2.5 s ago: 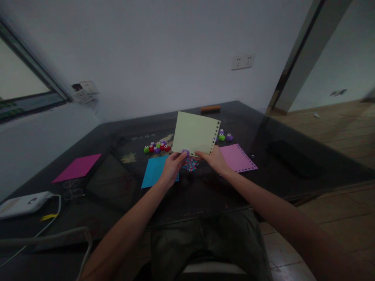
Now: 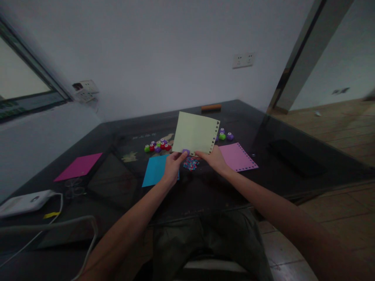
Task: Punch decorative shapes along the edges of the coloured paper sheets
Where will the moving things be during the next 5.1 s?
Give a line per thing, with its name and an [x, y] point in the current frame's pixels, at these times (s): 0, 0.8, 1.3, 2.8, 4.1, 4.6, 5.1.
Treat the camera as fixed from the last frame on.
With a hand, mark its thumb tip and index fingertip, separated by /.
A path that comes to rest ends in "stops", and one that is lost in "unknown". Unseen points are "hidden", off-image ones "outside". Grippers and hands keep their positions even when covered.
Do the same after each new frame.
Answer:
pale green paper sheet: [196, 133] [197, 134] [200, 131] [203, 129] [254, 127] [254, 126] [246, 131]
purple craft punch: [186, 152] [187, 153] [190, 155] [189, 156] [205, 134] [207, 135] [209, 135]
left hand: [187, 152]/[188, 153] [188, 153]/[189, 153] [192, 159]/[192, 153] [190, 160]/[193, 150] [210, 134]/[208, 133] unknown
right hand: [195, 153]/[196, 148] [197, 152]/[198, 146] [199, 149]/[200, 145] [201, 145]/[201, 142] [251, 139]/[253, 135] [251, 139]/[252, 136] [246, 143]/[247, 138]

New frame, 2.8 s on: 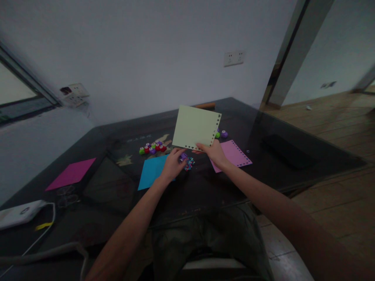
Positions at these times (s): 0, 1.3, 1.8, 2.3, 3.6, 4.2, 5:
pale green paper sheet: [196, 128] [247, 123] [247, 122] [240, 127] [228, 146] [227, 153] [226, 155]
purple craft punch: [184, 156] [200, 133] [202, 134] stops
left hand: [186, 160]/[188, 149] [204, 133]/[203, 132] unknown
right hand: [195, 144]/[195, 141] [245, 136]/[246, 132] [244, 136]/[246, 132] [240, 140]/[241, 135] [240, 143]/[241, 141] [238, 148]/[238, 145] [239, 145]/[239, 144]

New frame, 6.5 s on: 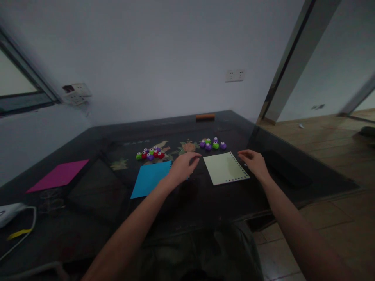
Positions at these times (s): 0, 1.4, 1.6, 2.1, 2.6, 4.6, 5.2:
bright blue paper sheet: [151, 178] [151, 178] [151, 178] [151, 178] [153, 177] hidden [112, 143]
left hand: [197, 159]/[201, 156] [153, 176]/[151, 163] [153, 176]/[151, 163] [153, 176]/[150, 162] [152, 175]/[149, 160] unknown
right hand: [239, 155]/[238, 154] [165, 169]/[166, 161] [165, 170]/[167, 162] [166, 169]/[166, 159] [165, 165]/[168, 165] [176, 141]/[176, 146] [167, 145]/[167, 150]

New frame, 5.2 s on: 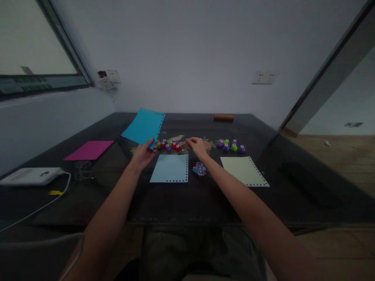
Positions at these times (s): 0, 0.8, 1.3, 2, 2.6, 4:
bright blue paper sheet: [145, 128] [139, 132] [136, 133] [135, 131] [173, 131] [186, 143]
purple craft punch: [165, 142] [165, 142] [165, 142] [165, 136] [203, 148] [210, 157]
left hand: [154, 139]/[153, 139] [153, 141]/[152, 140] [151, 141]/[149, 140] [151, 139]/[149, 138] [182, 148]/[180, 147] [198, 160]/[195, 168]
right hand: [186, 139]/[185, 144] [171, 139]/[170, 138] [168, 138]/[166, 138] [165, 138]/[161, 136] [202, 149]/[201, 147] [208, 159]/[208, 155]

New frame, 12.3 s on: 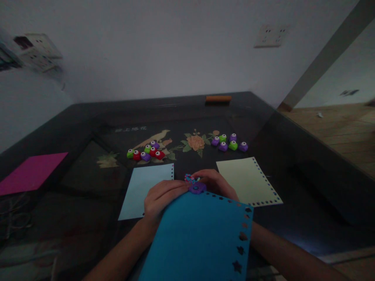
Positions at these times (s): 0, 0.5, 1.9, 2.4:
bright blue paper sheet: [196, 240] [197, 243] [179, 156] [185, 250]
purple craft punch: [197, 187] [198, 189] [200, 178] [197, 190]
left hand: [183, 200]/[192, 189] [180, 198]/[191, 189] [188, 182]/[187, 195] [177, 207]/[191, 198]
right hand: [201, 194]/[197, 177] [204, 199]/[195, 190] [197, 177]/[201, 177] [206, 202]/[197, 189]

